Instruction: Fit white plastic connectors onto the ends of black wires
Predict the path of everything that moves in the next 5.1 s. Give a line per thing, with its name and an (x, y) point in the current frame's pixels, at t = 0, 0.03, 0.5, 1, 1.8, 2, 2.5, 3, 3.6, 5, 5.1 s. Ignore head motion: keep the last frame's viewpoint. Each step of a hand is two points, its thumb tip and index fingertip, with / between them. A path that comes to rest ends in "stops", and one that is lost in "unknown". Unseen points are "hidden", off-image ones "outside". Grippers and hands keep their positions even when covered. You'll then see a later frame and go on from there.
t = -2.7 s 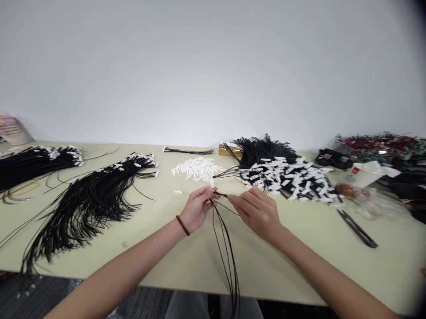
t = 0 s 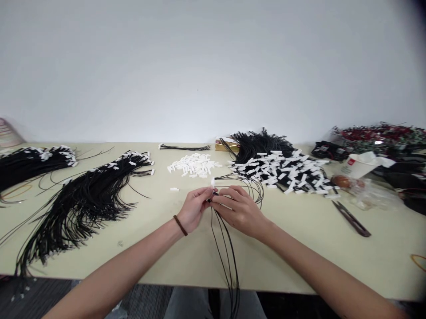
right hand: (218, 206)/(212, 207) (218, 206)/(211, 207) (221, 203)/(212, 203) (217, 206)/(211, 206) (281, 160)/(278, 156) (246, 183)/(243, 186) (234, 191)/(233, 195) (234, 190)/(235, 196) (235, 190)/(237, 198) (229, 193)/(226, 194) (231, 194)/(224, 190)

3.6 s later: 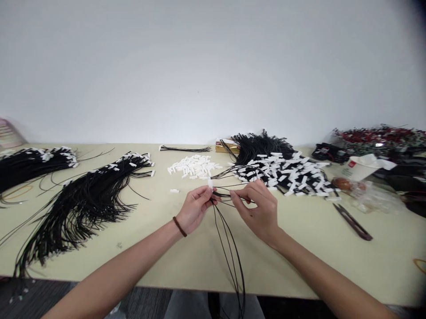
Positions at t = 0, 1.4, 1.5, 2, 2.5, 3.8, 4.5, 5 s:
left hand: (214, 188)/(217, 193) (220, 194)/(224, 198) (217, 191)/(222, 195) (213, 189)/(216, 191) (214, 189)/(217, 191) (214, 188)/(216, 191) (215, 190)/(217, 192) (210, 185)/(213, 188)
right hand: (234, 192)/(237, 200) (229, 195)/(225, 196) (231, 196)/(224, 192) (221, 205)/(219, 211) (220, 205)/(217, 208) (220, 207)/(213, 208) (220, 206)/(216, 208) (235, 200)/(226, 199)

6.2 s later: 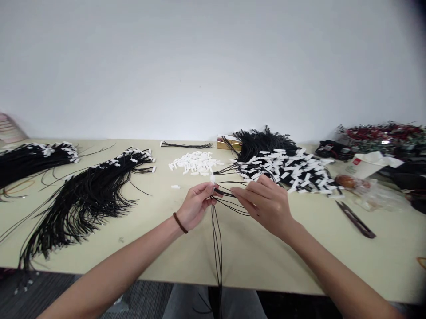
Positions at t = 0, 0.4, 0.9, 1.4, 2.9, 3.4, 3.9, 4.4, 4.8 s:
left hand: (217, 184)/(219, 189) (217, 186)/(220, 190) (220, 189)/(224, 194) (222, 191)/(226, 196) (215, 184)/(218, 187) (216, 184)/(219, 187) (214, 184)/(218, 187) (222, 190)/(228, 195) (225, 193)/(231, 198)
right hand: (237, 192)/(234, 193) (238, 190)/(235, 192) (237, 191)/(233, 195) (236, 193)/(231, 196) (244, 185)/(240, 188) (241, 188)/(239, 191) (239, 188)/(240, 195) (232, 192)/(231, 195) (232, 195)/(231, 200)

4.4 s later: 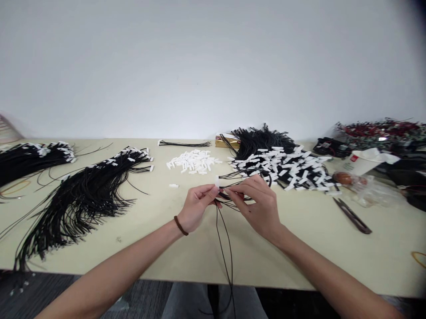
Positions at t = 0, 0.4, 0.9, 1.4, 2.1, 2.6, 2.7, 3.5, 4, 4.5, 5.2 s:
black wire harness with white connectors: (226, 194) (227, 195) (222, 185) (226, 184) (230, 185) (225, 191) (224, 191) (228, 197) (229, 182) (224, 183) (226, 193)
left hand: (220, 188)/(226, 193) (223, 192)/(229, 197) (210, 180)/(213, 182) (209, 180)/(212, 182) (210, 180)/(212, 183) (215, 183)/(217, 188) (215, 184)/(217, 188) (220, 190)/(224, 198) (211, 182)/(214, 184) (206, 182)/(208, 185) (216, 185)/(218, 190)
right hand: (230, 190)/(229, 193) (230, 193)/(229, 198) (229, 198)/(223, 199) (224, 207)/(218, 210) (294, 158)/(288, 151) (235, 194)/(230, 195) (236, 193)/(230, 194) (231, 194)/(228, 197) (219, 212)/(210, 215) (274, 160)/(264, 160) (231, 191)/(230, 198)

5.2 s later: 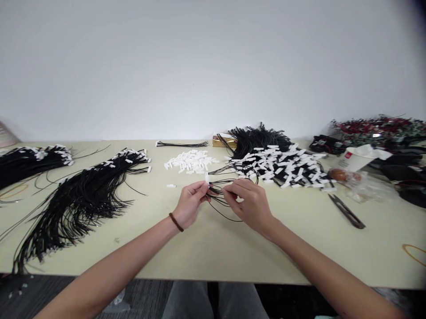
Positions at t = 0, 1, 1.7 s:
black wire harness with white connectors: (221, 191) (224, 196) (241, 203)
left hand: (211, 184)/(214, 189) (215, 188)/(218, 194) (210, 183)/(211, 180)
right hand: (226, 190)/(225, 197) (225, 191)/(222, 198) (251, 178)/(244, 172)

